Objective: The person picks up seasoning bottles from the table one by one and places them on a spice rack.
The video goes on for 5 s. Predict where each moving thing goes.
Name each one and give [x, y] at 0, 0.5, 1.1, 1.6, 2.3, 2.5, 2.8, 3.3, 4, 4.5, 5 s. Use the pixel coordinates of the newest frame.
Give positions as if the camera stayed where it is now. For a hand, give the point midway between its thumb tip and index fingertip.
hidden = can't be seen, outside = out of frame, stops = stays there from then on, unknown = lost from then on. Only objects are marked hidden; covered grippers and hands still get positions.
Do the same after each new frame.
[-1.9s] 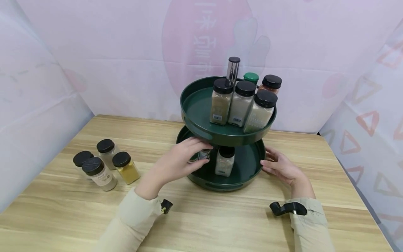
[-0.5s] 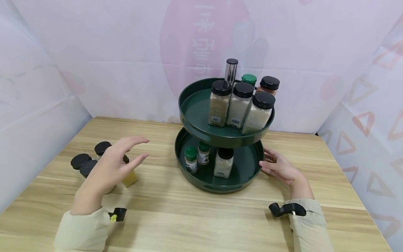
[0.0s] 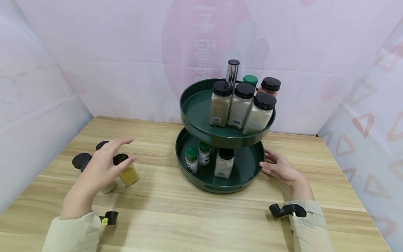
black-lidded jar of yellow seasoning: [127, 172] [127, 172] [127, 171] [137, 171] [139, 172] [142, 169] [147, 165] [158, 162] [177, 164] [191, 163] [201, 161]
left hand: [130, 150] [128, 157] [125, 164] [134, 164] [137, 166] [140, 165] [144, 162] [154, 159] [172, 161] [185, 160] [198, 160]

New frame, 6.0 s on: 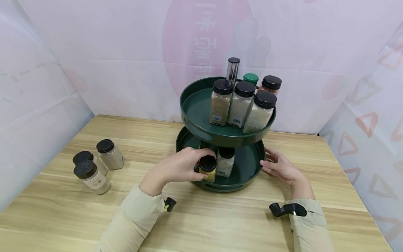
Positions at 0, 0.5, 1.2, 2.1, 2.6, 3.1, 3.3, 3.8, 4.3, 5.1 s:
round spice shaker with white label: [93, 177] [93, 177] [93, 177] [93, 177] [93, 177] [93, 177] [93, 177] [93, 177] [91, 180] [108, 178]
left hand: [206, 167] [207, 168] [204, 164] [177, 160] [143, 155] [113, 155] [101, 153] [89, 158] [87, 167] [104, 169]

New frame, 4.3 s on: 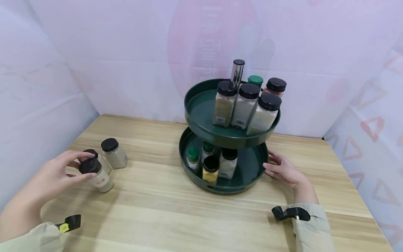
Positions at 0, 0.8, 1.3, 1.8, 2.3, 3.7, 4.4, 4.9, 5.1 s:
round spice shaker with white label: [96, 176] [113, 175] [114, 173] [121, 165] [135, 163] [129, 159] [142, 161] [148, 166] [151, 167]
left hand: [91, 165] [108, 167] [111, 161] [121, 157] [133, 155] [135, 157] [146, 160] [151, 162] [153, 163]
right hand: [259, 157] [259, 156] [259, 157] [260, 158] [259, 159] [264, 149] [260, 149] [258, 152] [258, 155]

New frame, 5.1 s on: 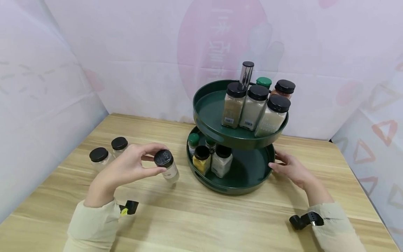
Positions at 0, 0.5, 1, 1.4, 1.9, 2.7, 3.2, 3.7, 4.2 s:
round spice shaker with white label: [167, 166] [173, 167] [179, 163] [190, 161] [204, 163] [211, 166] [216, 171] stops
left hand: [162, 161] [168, 163] [173, 159] [183, 158] [199, 160] [206, 162] [214, 167] stops

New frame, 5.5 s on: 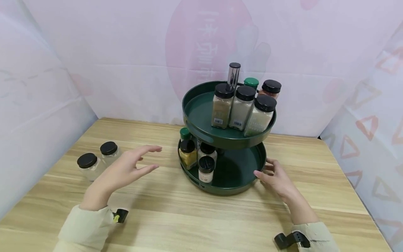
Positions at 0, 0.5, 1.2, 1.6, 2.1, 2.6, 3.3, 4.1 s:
square jar of cream-colored powder: [92, 167] [92, 167] [92, 167] [92, 167] [97, 166] [99, 167] [103, 170] [106, 167]
left hand: [155, 156] [122, 151] [90, 153] [88, 159] [87, 163] [88, 163] [95, 166] [97, 163]

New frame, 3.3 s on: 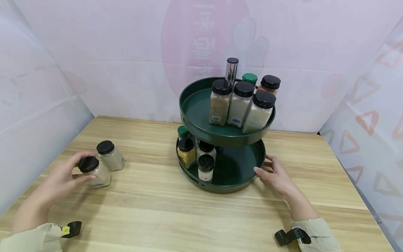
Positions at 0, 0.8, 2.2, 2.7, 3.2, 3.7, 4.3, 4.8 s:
square jar of cream-colored powder: [95, 172] [97, 170] [122, 167] [137, 168] [149, 172] [160, 176] [173, 179] [188, 182]
left hand: [92, 166] [94, 164] [121, 163] [134, 165] [145, 168] [155, 172] [168, 175] [182, 179]

